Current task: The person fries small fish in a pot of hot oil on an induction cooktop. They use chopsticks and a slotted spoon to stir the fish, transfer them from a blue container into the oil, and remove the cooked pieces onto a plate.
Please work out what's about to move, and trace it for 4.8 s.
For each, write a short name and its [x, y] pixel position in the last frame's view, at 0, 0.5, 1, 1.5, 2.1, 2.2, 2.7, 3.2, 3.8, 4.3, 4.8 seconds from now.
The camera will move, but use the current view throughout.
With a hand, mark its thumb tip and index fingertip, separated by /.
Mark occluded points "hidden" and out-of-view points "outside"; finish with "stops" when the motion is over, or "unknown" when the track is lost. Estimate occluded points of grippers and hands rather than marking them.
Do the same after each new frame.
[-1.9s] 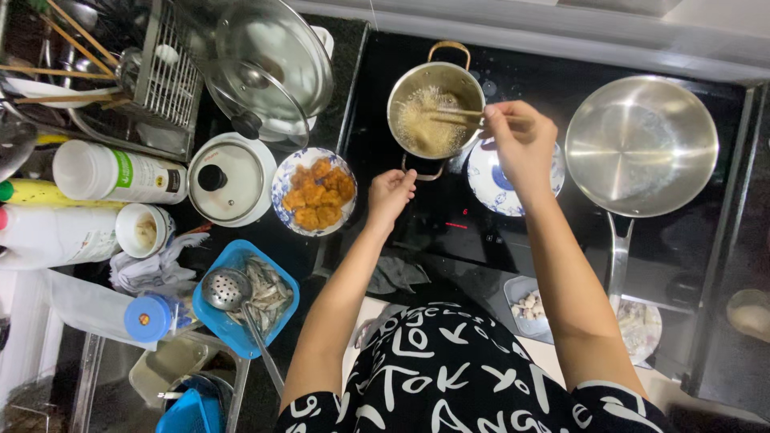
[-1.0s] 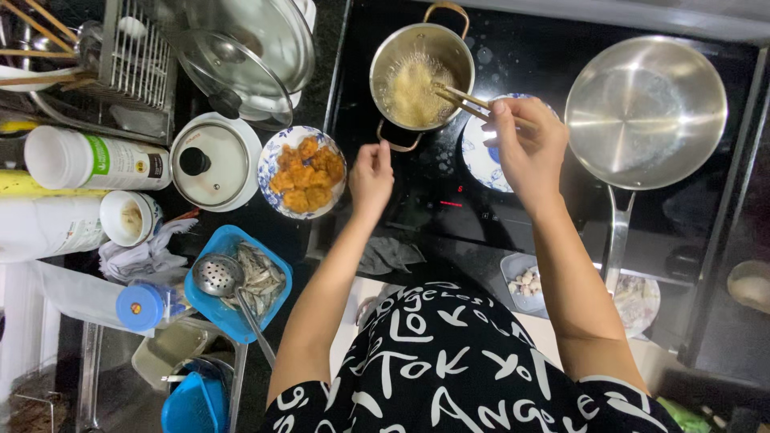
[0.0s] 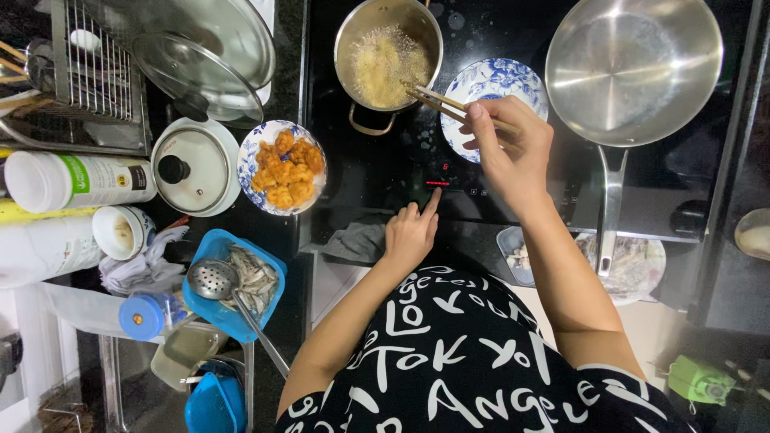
long wooden chopsticks: [460, 112] [454, 87] [387, 89] [393, 71] [395, 59] [399, 67] [402, 73] [395, 91] [389, 91] [391, 83] [414, 78]
batch of fried small fish: [383, 67] [383, 67] [347, 77] [341, 81] [345, 84] [344, 81] [345, 80] [350, 79] stops
left hand: [436, 217]/[440, 190] [383, 241]/[378, 221] [365, 249]/[358, 232] [366, 252]/[360, 236] [367, 254]/[361, 237] [368, 255]/[362, 238] [370, 254]/[363, 237] [370, 254]/[364, 237] [372, 254]/[365, 237] [372, 256]/[366, 239] [367, 259]/[360, 242]
right hand: [472, 106]/[466, 112] [466, 83]/[459, 88] [385, 74]/[386, 76] [392, 63]/[397, 63] [398, 52]/[401, 53] [401, 49]/[407, 52] [404, 59]/[409, 63] [397, 74]/[399, 74] [390, 75]/[391, 77] [394, 64]/[395, 66] [415, 67]/[421, 67]

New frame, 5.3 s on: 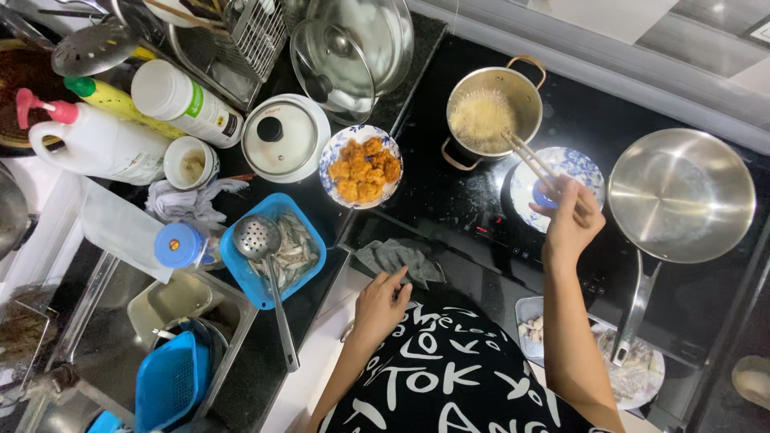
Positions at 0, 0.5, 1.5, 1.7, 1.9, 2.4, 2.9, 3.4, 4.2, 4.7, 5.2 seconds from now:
long wooden chopsticks: [544, 176] [551, 173] [569, 165] [569, 165] [571, 171] [543, 130] [540, 125] [538, 140] [555, 126] [529, 132] [552, 119]
batch of fried small fish: [481, 120] [481, 120] [481, 120] [481, 120] [481, 120] [488, 116] [489, 118] [490, 120] [494, 117] [490, 116] [497, 114]
left hand: [410, 287]/[406, 269] [415, 285]/[411, 269] [426, 285]/[423, 267] [426, 286]/[422, 267] [426, 286]/[423, 268] [427, 287]/[424, 269] [429, 283]/[426, 266] [435, 285]/[431, 267] stops
right hand: [572, 180]/[558, 176] [591, 191]/[574, 186] [625, 194]/[604, 188] [625, 193]/[604, 187] [619, 191]/[600, 188] [554, 124]/[555, 125] [550, 118]/[546, 120] [556, 127]/[549, 131] [578, 129]/[569, 134] [544, 128]/[537, 130] [564, 100]/[563, 112]

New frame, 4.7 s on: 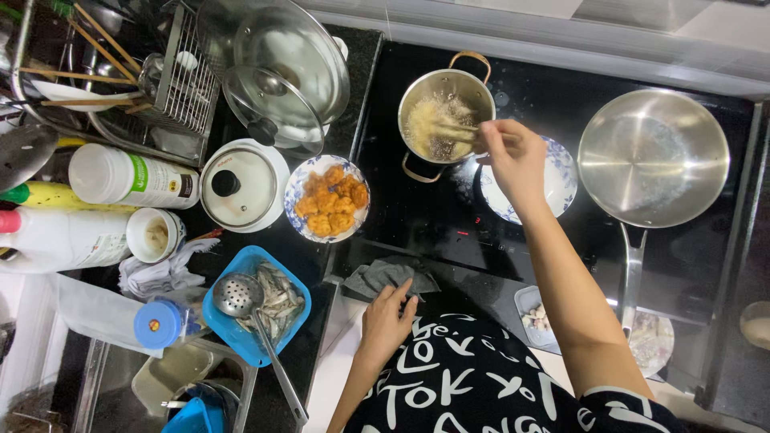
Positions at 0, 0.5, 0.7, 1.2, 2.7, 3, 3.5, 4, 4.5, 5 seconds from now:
long wooden chopsticks: [472, 133] [490, 117] [480, 122] [483, 109] [450, 135] [472, 121] [467, 122] [481, 136] [503, 136] [489, 128]
metal slotted spoon: [261, 330] [261, 330] [261, 330] [261, 330] [261, 330] [261, 330] [261, 330] [259, 322] [227, 309] [411, 124]
left hand: [416, 300]/[412, 281] [416, 300]/[411, 282] [416, 300]/[411, 281] [416, 301]/[410, 282] [412, 302]/[407, 283] [407, 301]/[401, 282] [370, 304]/[363, 285] [281, 354]/[284, 362] [266, 361]/[262, 359] [385, 184]/[387, 150]
right hand: [484, 127]/[480, 129] [496, 97]/[499, 108] [482, 102]/[489, 112] [488, 101]/[492, 106] [463, 125]/[458, 127] [487, 111]/[480, 115] [475, 115]/[477, 113] [513, 140]/[501, 142] [538, 138]/[524, 139] [502, 140]/[497, 135]

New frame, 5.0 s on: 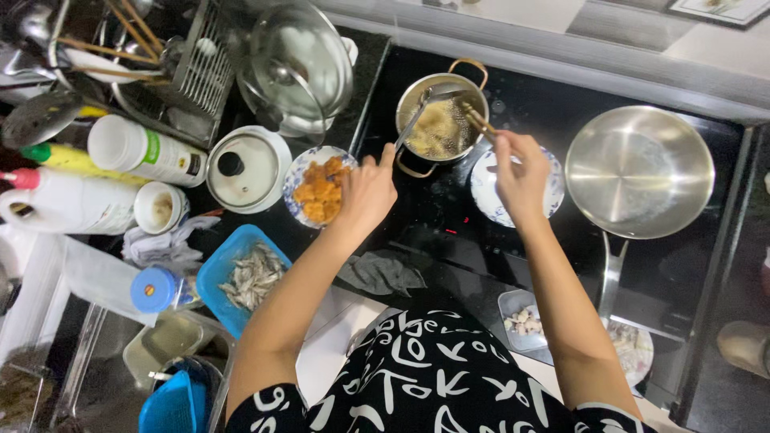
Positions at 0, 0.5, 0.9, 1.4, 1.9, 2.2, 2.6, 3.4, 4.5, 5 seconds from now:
long wooden chopsticks: [487, 129] [471, 124] [460, 114] [469, 130] [469, 134] [469, 126] [474, 134] [490, 117] [569, 146] [616, 171]
metal slotted spoon: [413, 120] [413, 129] [421, 118] [416, 133] [412, 153] [414, 156] [416, 157] [405, 144] [425, 147] [487, 190]
batch of fried small fish: [434, 126] [437, 133] [435, 139] [439, 145] [447, 143] [447, 141] [449, 137] [439, 118] [479, 115] [528, 190]
left hand: [383, 177]/[387, 144] [401, 160]/[399, 142] [400, 147]/[400, 142] [385, 135]/[383, 142] [384, 155]/[384, 161] [391, 163]/[393, 170] [395, 167]/[399, 174] [378, 158]/[385, 164] [394, 169]/[403, 172] [452, 230]/[455, 208]
right hand: [499, 141]/[495, 136] [472, 133]/[472, 127] [458, 113]/[464, 106] [470, 108]/[474, 118] [474, 107]/[475, 122] [466, 123]/[471, 119] [470, 129]/[474, 128] [508, 116]/[499, 114] [624, 164]/[600, 156] [676, 198]/[647, 185]

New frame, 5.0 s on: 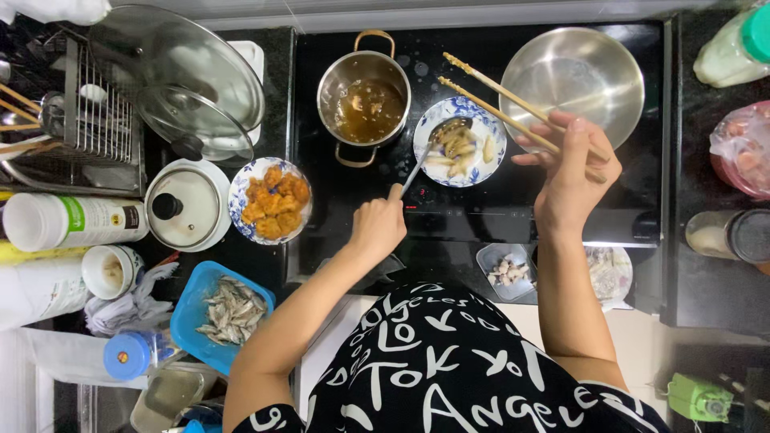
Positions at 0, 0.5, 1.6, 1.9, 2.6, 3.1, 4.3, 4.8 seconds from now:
long wooden chopsticks: [520, 111] [509, 93] [390, 115] [387, 95] [396, 91] [412, 99] [469, 112] [463, 123]
metal slotted spoon: [422, 159] [365, 110] [328, 121] [332, 128] [351, 135] [339, 123] [347, 130] [336, 117]
batch of fried small fish: [458, 149] [441, 159] stops
left hand: [398, 208]/[396, 186] [343, 178]/[338, 157] [296, 148]/[303, 153] [293, 150]/[306, 149] [316, 152]/[323, 156] [307, 159]/[316, 154] [339, 192]/[336, 176] [346, 168]/[332, 152]
right hand: [579, 122]/[553, 116] [574, 103]/[547, 98] [388, 90]/[396, 102] [380, 81]/[393, 87] [407, 61]/[406, 78] [438, 77]/[427, 89] [530, 109]/[508, 113] [523, 116]/[501, 120]

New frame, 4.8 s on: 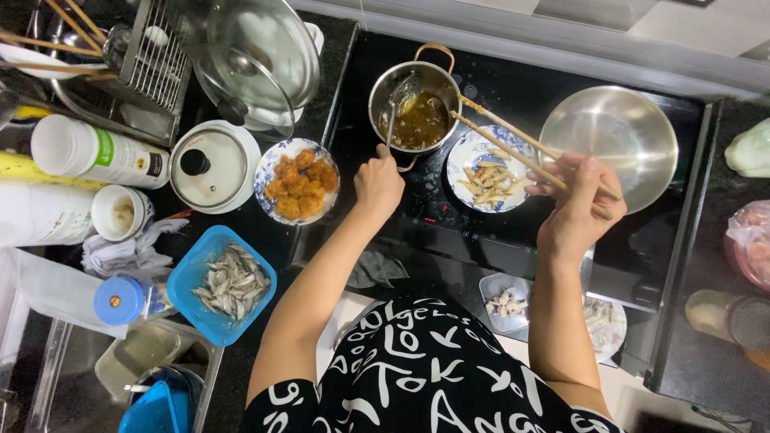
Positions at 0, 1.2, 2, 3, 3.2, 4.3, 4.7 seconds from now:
long wooden chopsticks: [529, 154] [523, 153] [549, 163] [267, 277] [270, 271] [246, 277] [251, 274]
metal slotted spoon: [392, 118] [391, 127] [457, 185] [207, 310] [201, 308] [210, 333] [212, 329]
bunch of raw small silver fish: [231, 283] [231, 283] [231, 283] [231, 283] [224, 291] [207, 298] [208, 297]
left hand: [389, 169]/[379, 150] [374, 165]/[379, 157] [420, 224]/[430, 197] [245, 350]/[220, 339] [228, 352]/[221, 348] [210, 380]/[217, 380] [218, 377]/[227, 370]
right hand: [593, 161]/[567, 160] [576, 157]/[556, 156] [615, 177]/[590, 175] [252, 274]/[265, 271] [265, 258]/[277, 263] [242, 267]/[247, 271] [249, 267]/[255, 267]

